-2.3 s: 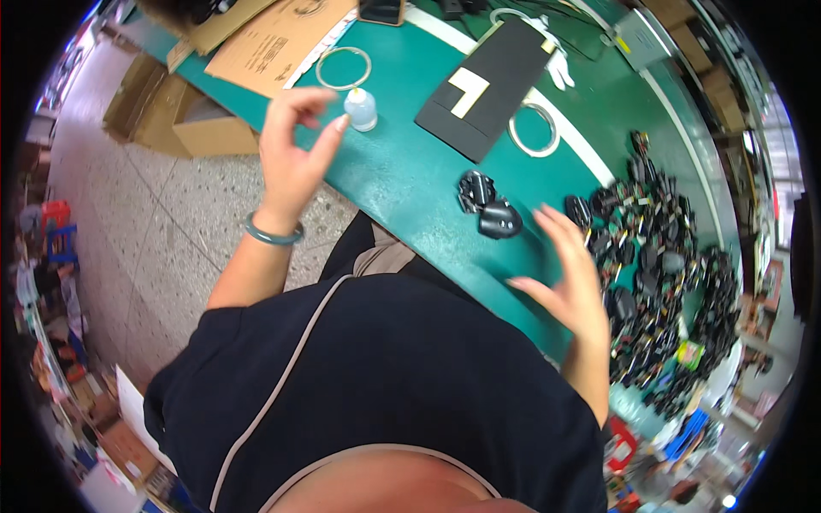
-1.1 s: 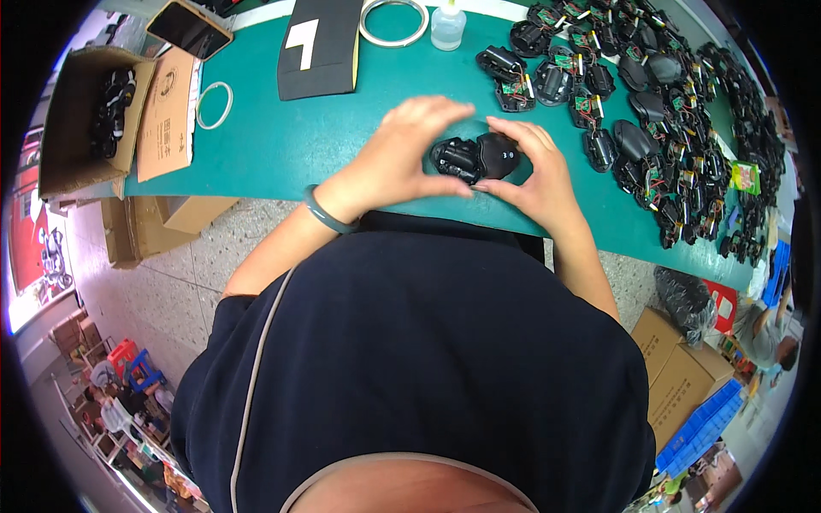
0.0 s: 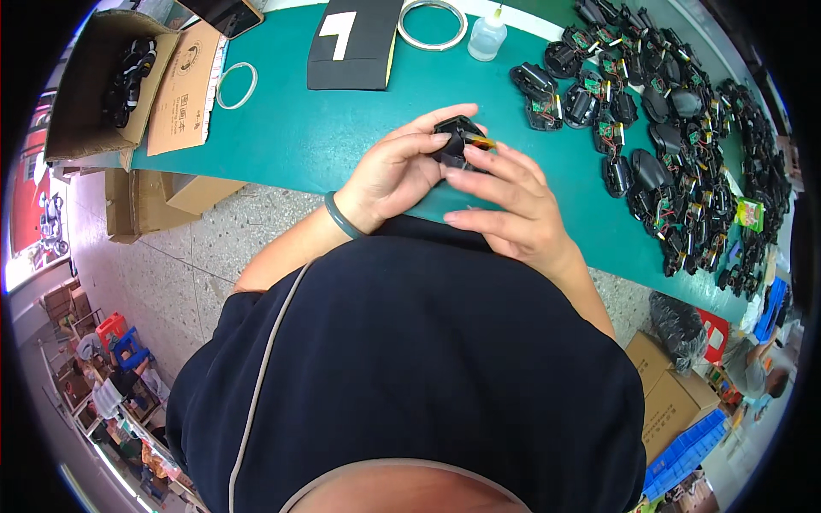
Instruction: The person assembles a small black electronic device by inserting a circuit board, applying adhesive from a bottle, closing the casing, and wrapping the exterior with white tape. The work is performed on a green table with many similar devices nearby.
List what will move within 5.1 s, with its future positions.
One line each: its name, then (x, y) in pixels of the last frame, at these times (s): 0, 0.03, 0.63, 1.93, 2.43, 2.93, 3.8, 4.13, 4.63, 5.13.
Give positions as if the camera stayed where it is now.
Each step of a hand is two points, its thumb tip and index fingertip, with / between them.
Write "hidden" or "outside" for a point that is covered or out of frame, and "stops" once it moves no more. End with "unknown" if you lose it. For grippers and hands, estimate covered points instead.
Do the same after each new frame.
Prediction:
black two-shell electronic device: (460, 141) (459, 140) (445, 137) (464, 150) (455, 160) (452, 176) (456, 169) (456, 169) (456, 169) (463, 168)
black adhesive foam sheet: (354, 40) (354, 40) (354, 40) (354, 40) (354, 40) (354, 40) (379, 16) (379, 16) (383, 48) (371, 56)
small black foam strip: hidden hidden hidden hidden hidden hidden hidden hidden (389, 58) (508, 109)
left hand: (441, 132)/(472, 110) (443, 132)/(473, 111) (436, 135)/(449, 107) (435, 169)/(448, 117) (434, 167)/(451, 134) (451, 188)/(465, 149) (347, 56)/(325, 28) (355, 57)/(336, 30) (345, 54)/(331, 33) (465, 145)/(464, 132)
right hand: (474, 212)/(454, 210) (476, 211)/(460, 205) (472, 177)/(453, 167) (516, 146)/(509, 128) (481, 166)/(503, 134) (472, 168)/(486, 141) (397, 90)/(393, 66) (377, 76)/(382, 54) (411, 55)/(421, 47) (517, 133)/(529, 117)

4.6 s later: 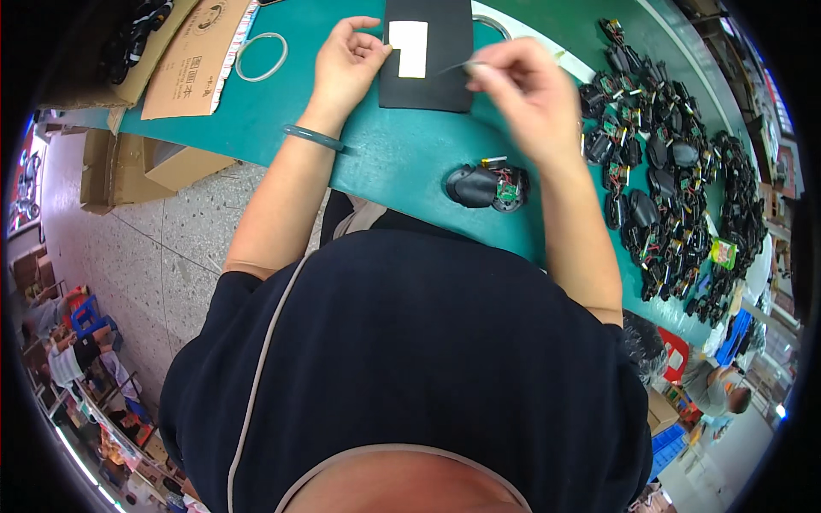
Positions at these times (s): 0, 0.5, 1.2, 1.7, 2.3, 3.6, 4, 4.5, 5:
black adhesive foam sheet: (427, 51) (452, 70) stops
small black foam strip: (453, 68) (542, 140) (507, 157) (504, 158) (505, 158) (507, 172) (510, 180) (512, 188) (517, 178)
left hand: (388, 48)/(377, 23) (493, 164)/(493, 152) (500, 167)/(513, 148) (493, 167)/(510, 147) (500, 171)/(513, 150) (497, 176)/(495, 162) (495, 182)/(498, 174) (494, 191)/(499, 179) (489, 183)/(485, 157)
right hand: (477, 71)/(486, 66) (546, 163)/(558, 151) (523, 164)/(539, 172) (516, 164)/(534, 171) (516, 164)/(534, 171) (515, 182)/(522, 171) (511, 190)/(516, 175) (517, 196)/(518, 183) (514, 183)/(516, 177)

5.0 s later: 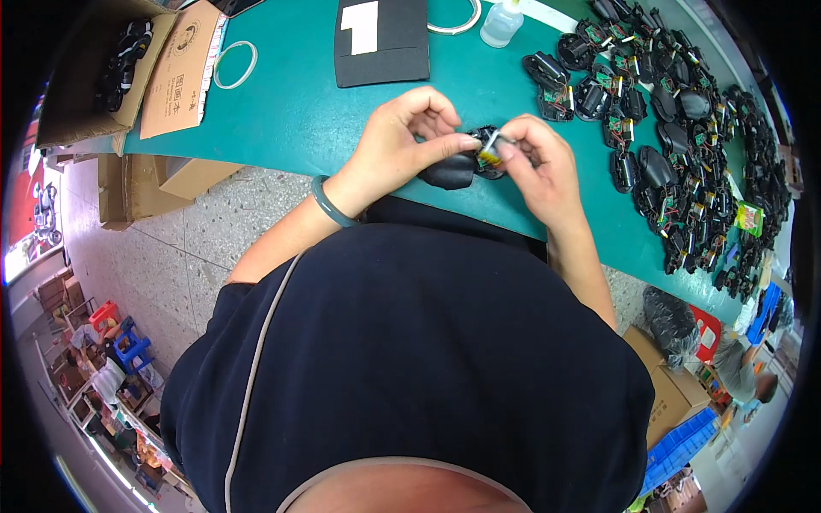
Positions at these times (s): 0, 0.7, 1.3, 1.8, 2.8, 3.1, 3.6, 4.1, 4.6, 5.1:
black two-shell electronic device: (464, 162) (487, 152) (468, 148) (463, 133) (476, 139) (463, 122) (463, 118) (460, 132) (458, 127) (456, 125)
small black foam strip: (499, 142) (529, 132) (528, 121) (546, 130) (530, 136) (510, 148) (510, 139) (504, 141) (495, 132) (475, 146)
left hand: (466, 151)/(458, 124) (478, 155)/(483, 117) (459, 136)/(480, 108) (444, 95)/(471, 93) (474, 121)/(481, 94) (491, 90)/(472, 57) (465, 156)/(461, 107) (433, 150)/(467, 95) (439, 105)/(466, 91) (466, 122)/(475, 94)
right hand: (496, 148)/(497, 141) (527, 140)/(525, 115) (522, 134)/(522, 109) (535, 138)/(546, 111) (517, 147)/(514, 123) (502, 162)/(494, 136) (499, 166)/(497, 118) (493, 159)/(489, 120) (489, 146)/(492, 117) (477, 155)/(475, 123)

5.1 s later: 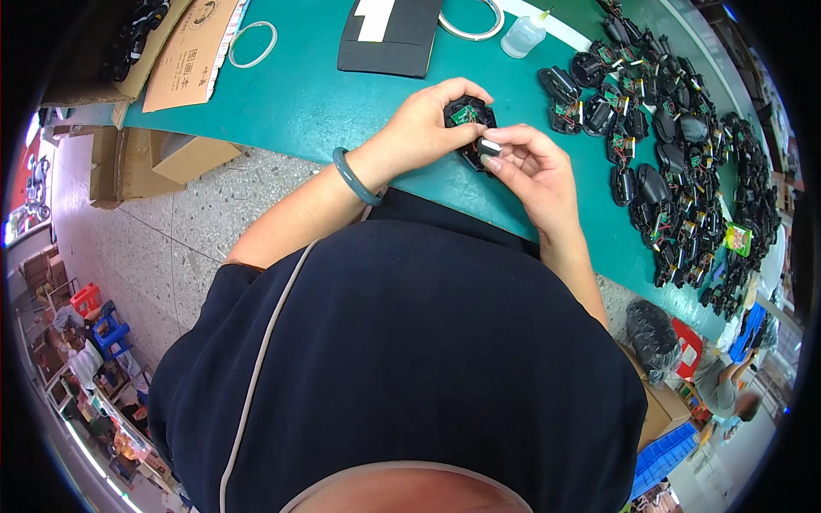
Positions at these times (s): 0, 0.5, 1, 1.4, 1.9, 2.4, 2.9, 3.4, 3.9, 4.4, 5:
small black foam strip: (489, 149) (496, 110) (480, 105) (496, 102) hidden hidden hidden hidden hidden hidden hidden
left hand: (480, 125)/(491, 100) (474, 124)/(481, 102) (476, 122)/(481, 105) (477, 119)/(481, 103) (476, 106)/(482, 100) (478, 115)/(481, 103) (478, 119)/(477, 106) (478, 116)/(479, 102) (475, 121)/(478, 101) (471, 121)/(479, 102) (472, 100)/(472, 102)
right hand: (490, 158)/(491, 127) (498, 122)/(501, 100) (488, 114)/(489, 97) (493, 118)/(490, 85) (496, 116)/(502, 104) (496, 112)/(498, 103) (483, 114)/(486, 104) (483, 110)/(490, 103) (475, 113)/(479, 102) (488, 112)/(488, 109) (475, 131)/(492, 91)

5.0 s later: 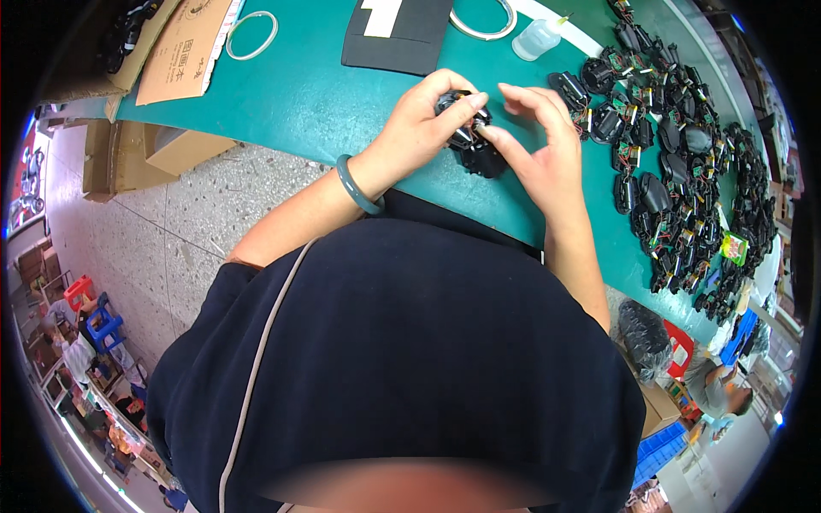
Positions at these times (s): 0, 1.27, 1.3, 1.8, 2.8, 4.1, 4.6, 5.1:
translucent glue bottle: (536, 40) (536, 40) (536, 40) (536, 40) (536, 40) (548, 96) (540, 101) (544, 103)
black two-shell electronic device: (470, 133) (486, 133) (487, 131) (503, 132) (488, 95) (470, 162) stops
left hand: (482, 103)/(481, 104) (467, 127)/(485, 114) (468, 130)/(487, 114) (469, 104)/(501, 105) (467, 90)/(497, 62) (469, 107)/(497, 144) stops
right hand: (484, 135)/(504, 95) (515, 145)/(524, 117) (517, 143)/(526, 116) (530, 150)/(532, 126) (489, 148)/(523, 106) (565, 106)/(550, 83) (558, 105)/(539, 94) (562, 107)/(542, 98)

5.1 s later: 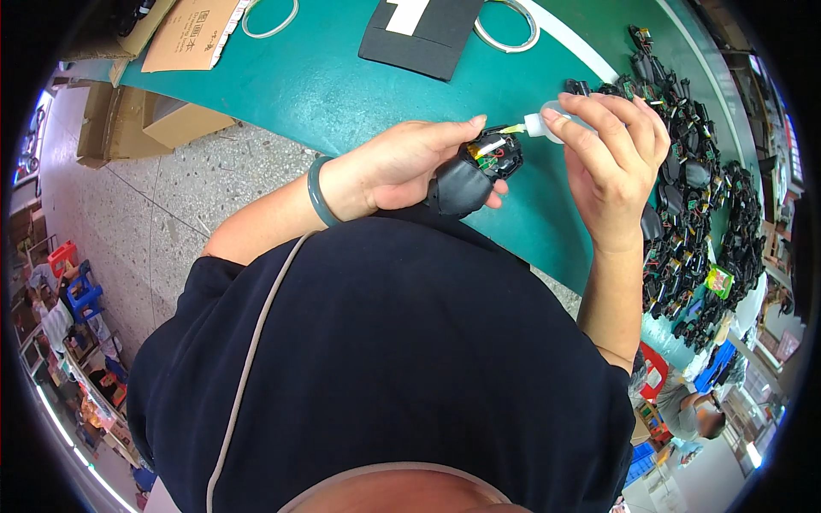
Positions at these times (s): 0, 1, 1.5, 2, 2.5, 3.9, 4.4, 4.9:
translucent glue bottle: (557, 122) (578, 131) (579, 142) (573, 147) (571, 147) (570, 67) stops
black two-shell electronic device: (473, 172) (474, 158) (474, 158) (475, 157) (474, 156) (493, 92) (515, 113) (520, 125)
left hand: (481, 118)/(503, 154) (468, 102)/(504, 137) unknown
right hand: (572, 127)/(556, 117) (586, 141)/(579, 124) (587, 151)/(578, 134) (581, 155)/(574, 143) (579, 155)/(575, 140) (470, 135)/(518, 90) (527, 155)/(539, 101) (516, 167)/(553, 99)

